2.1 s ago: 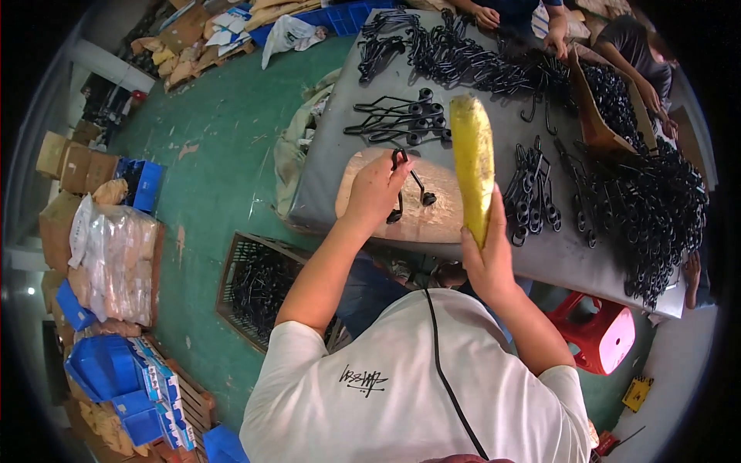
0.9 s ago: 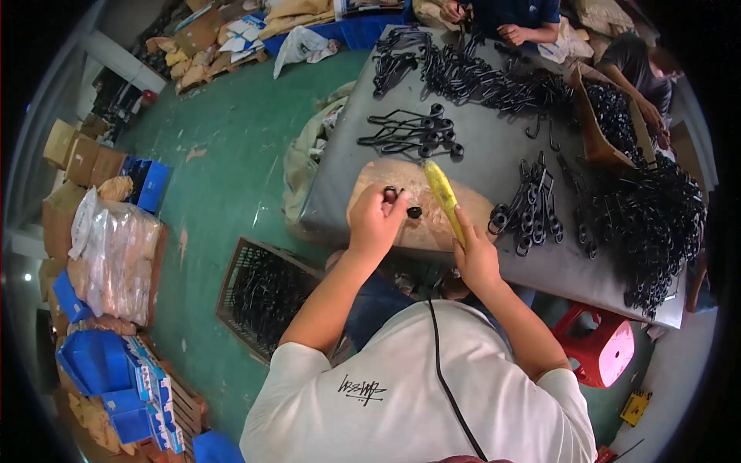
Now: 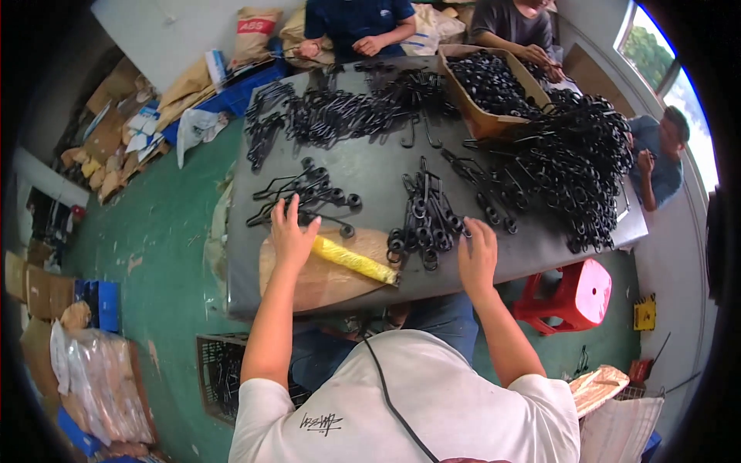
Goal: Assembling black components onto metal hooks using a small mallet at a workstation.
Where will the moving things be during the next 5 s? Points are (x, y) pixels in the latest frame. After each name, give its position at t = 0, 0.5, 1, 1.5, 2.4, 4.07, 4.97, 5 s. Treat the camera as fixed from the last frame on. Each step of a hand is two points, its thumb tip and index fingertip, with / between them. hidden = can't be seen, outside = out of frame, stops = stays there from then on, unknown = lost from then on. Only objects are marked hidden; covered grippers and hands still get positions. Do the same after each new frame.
yellow tape-wrapped mallet: (354, 262) (354, 262) (354, 262) (354, 262) (343, 247) (337, 226) (335, 262) (335, 262)
black metal hook with rollers: (477, 185) (477, 185) (472, 187) (490, 175) (276, 260) (291, 256) (272, 185) (275, 179)
left hand: (314, 222)/(292, 197) (315, 220)/(294, 194) (311, 215)/(289, 191) (315, 220)/(294, 199) (254, 233)/(267, 226) (293, 253)/(283, 256) (236, 194)/(236, 192) (245, 198)/(236, 200)
right hand: (462, 238)/(465, 220) (481, 192)/(493, 175) (465, 204)/(477, 184) (481, 191)/(496, 174) (374, 272)/(371, 242) (357, 283)/(347, 245) (386, 280)/(377, 266) (392, 279)/(383, 265)

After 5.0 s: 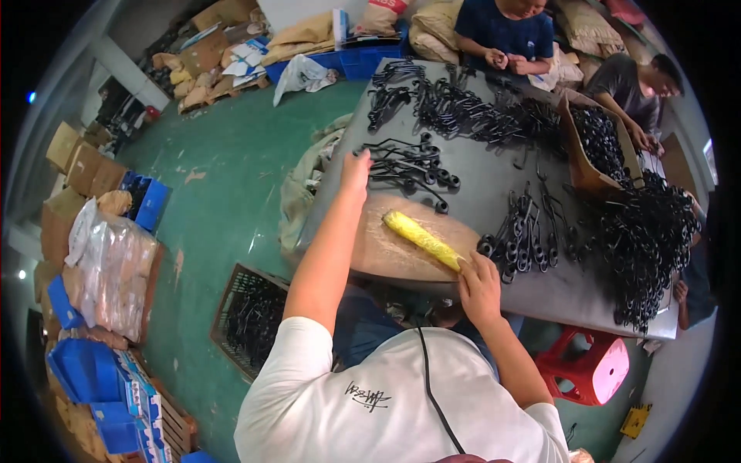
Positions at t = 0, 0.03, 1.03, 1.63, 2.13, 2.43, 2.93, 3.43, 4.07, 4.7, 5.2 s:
yellow tape-wrapped mallet: (423, 240) (423, 240) (423, 240) (421, 235) (449, 266) (458, 190) (452, 225) (413, 231) (433, 242) stops
black metal hook with rollers: hidden hidden (551, 208) (356, 212) (385, 220) (385, 219) (378, 218) (385, 215) (382, 150) hidden hidden
black metal hook with rollers: hidden hidden hidden (553, 212) (553, 212) (553, 212) (553, 212) (553, 212) (553, 212) (553, 212) (568, 200)
left hand: (356, 143)/(354, 142) (362, 151)/(349, 150) (445, 229)/(437, 199) (341, 178)/(357, 178) (384, 194)/(389, 193) (383, 197)/(378, 193) (376, 205)/(372, 204) (389, 207)/(378, 207) (347, 128)/(362, 127) (418, 195)/(410, 170) (431, 189)/(420, 169)
right hand: (463, 278)/(462, 261) (470, 279)/(468, 263) (543, 232)/(561, 217) (436, 258)/(438, 230) (454, 284)/(455, 264) (448, 254)/(477, 210) (448, 263)/(464, 224) (422, 266)/(425, 230) (465, 280)/(461, 264) (552, 242)/(564, 229) (557, 218)/(574, 208)

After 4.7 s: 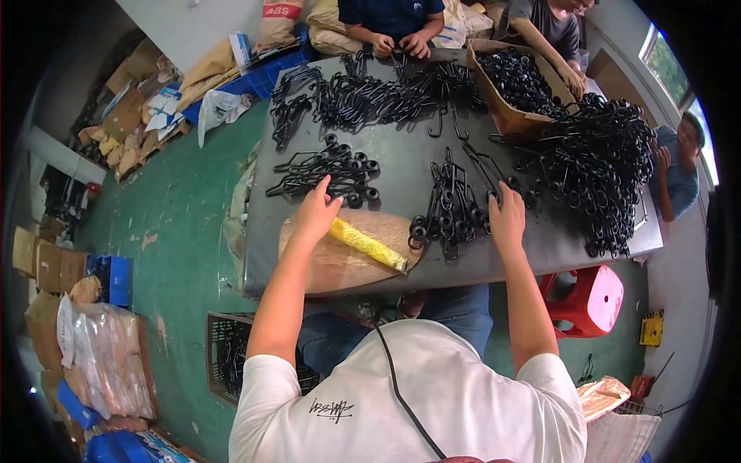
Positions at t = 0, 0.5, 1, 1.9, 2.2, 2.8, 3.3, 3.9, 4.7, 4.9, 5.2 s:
yellow tape-wrapped mallet: (367, 244) (367, 244) (356, 238) (370, 231) (351, 246) (361, 216) (349, 237) (355, 241) stops
black metal hook with rollers: (486, 170) (497, 152) (297, 249) (312, 244) (313, 243) (317, 242) (274, 241) (300, 169) hidden hidden hidden
black metal hook with rollers: hidden hidden hidden hidden hidden hidden hidden hidden (451, 143) (486, 148) (475, 156)
left hand: (340, 199)/(325, 177) (349, 190)/(334, 173) (273, 217)/(293, 214) (303, 222)/(302, 225) (310, 226)/(302, 230) (322, 240)/(315, 243) (251, 230)/(255, 224) (276, 169)/(267, 162) (375, 190)/(360, 161) (398, 205)/(386, 174) (405, 214)/(391, 182)
right hand: (493, 199)/(503, 182) (491, 173)/(508, 157) (375, 273)/(374, 240) (390, 284)/(394, 258) (371, 279)/(374, 244) (378, 277)/(379, 230) (386, 265)/(370, 251) (428, 255)/(423, 240) (444, 161)/(463, 130) (474, 160)/(485, 146) (470, 170)/(464, 136)

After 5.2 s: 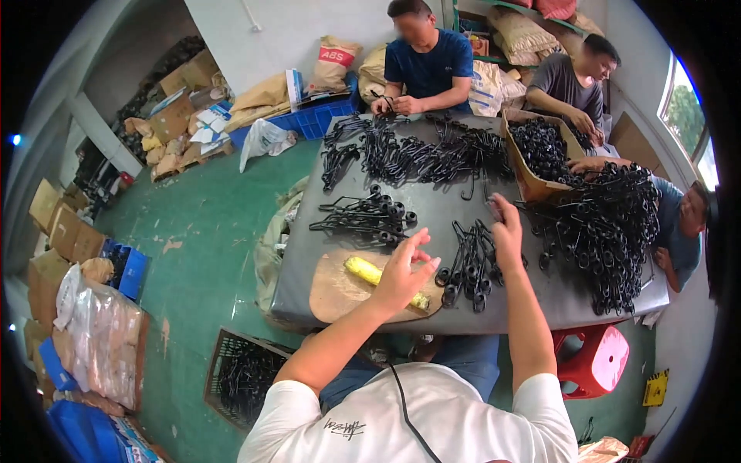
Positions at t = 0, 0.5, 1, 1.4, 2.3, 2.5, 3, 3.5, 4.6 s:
yellow tape-wrapped mallet: (383, 280) (380, 275) (406, 293) (384, 259) (378, 278) (375, 278) (390, 286) (390, 286) (384, 276)
black metal hook with rollers: (498, 216) (321, 255) (351, 265) (350, 267) (341, 267) (322, 263) (356, 205) hidden hidden
black metal hook with rollers: hidden (499, 245) (499, 245) (499, 245) (499, 245) (499, 245) (499, 245) (504, 223) (322, 269)
left hand: (434, 261)/(425, 231) (307, 236)/(321, 231) (344, 244)/(348, 246) (349, 249)/(341, 254) (346, 261)/(337, 260) (308, 241)/(309, 239) (329, 215)/(315, 206) (385, 234)/(375, 219) (312, 245)/(321, 239)
right hand: (493, 229)/(491, 198) (400, 300)/(407, 268) (417, 313)/(413, 313) (401, 302)/(409, 266) (397, 307)/(394, 275) (411, 308)/(401, 283) (467, 279)/(470, 260) (495, 240)/(512, 221) (404, 303)/(410, 281)

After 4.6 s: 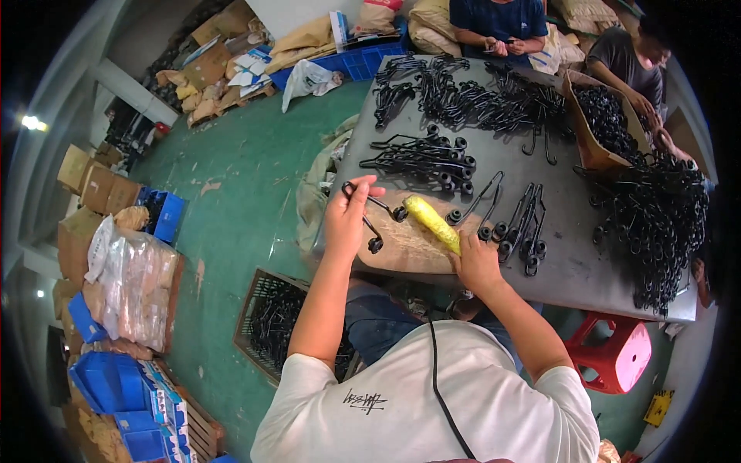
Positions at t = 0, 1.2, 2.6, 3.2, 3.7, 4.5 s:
yellow tape-wrapped mallet: (435, 225) (441, 200) (437, 238) stops
black metal hook with rollers: (374, 211) (385, 220) (419, 157) hidden hidden hidden
left hand: (364, 184)/(374, 179) (381, 206)/(377, 205) (395, 152)/(390, 156) (410, 148)/(393, 164) (409, 144)/(397, 154) (397, 137)/(401, 141)
right hand: (453, 256)/(461, 233) (453, 254)/(463, 216) (475, 265)/(472, 247) (480, 279)/(472, 264) (475, 281)/(472, 267) (470, 283)/(468, 267)

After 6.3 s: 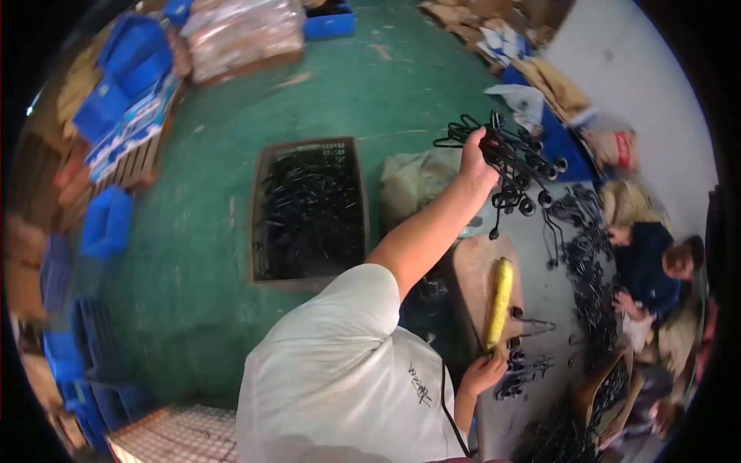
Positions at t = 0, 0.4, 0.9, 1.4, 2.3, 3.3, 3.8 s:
bunch of black hooks with rollers: (507, 156) (319, 153) (301, 225) hidden hidden hidden hidden
left hand: (468, 127)/(472, 131) (280, 145)/(287, 149) (275, 222)/(278, 226) (416, 176)/(424, 166) unknown
right hand: (485, 352)/(493, 342) (493, 353)/(501, 342) (496, 359)/(505, 345) (483, 354)/(494, 341) (466, 350)/(478, 342) (455, 351)/(467, 343) (460, 343)/(471, 338)

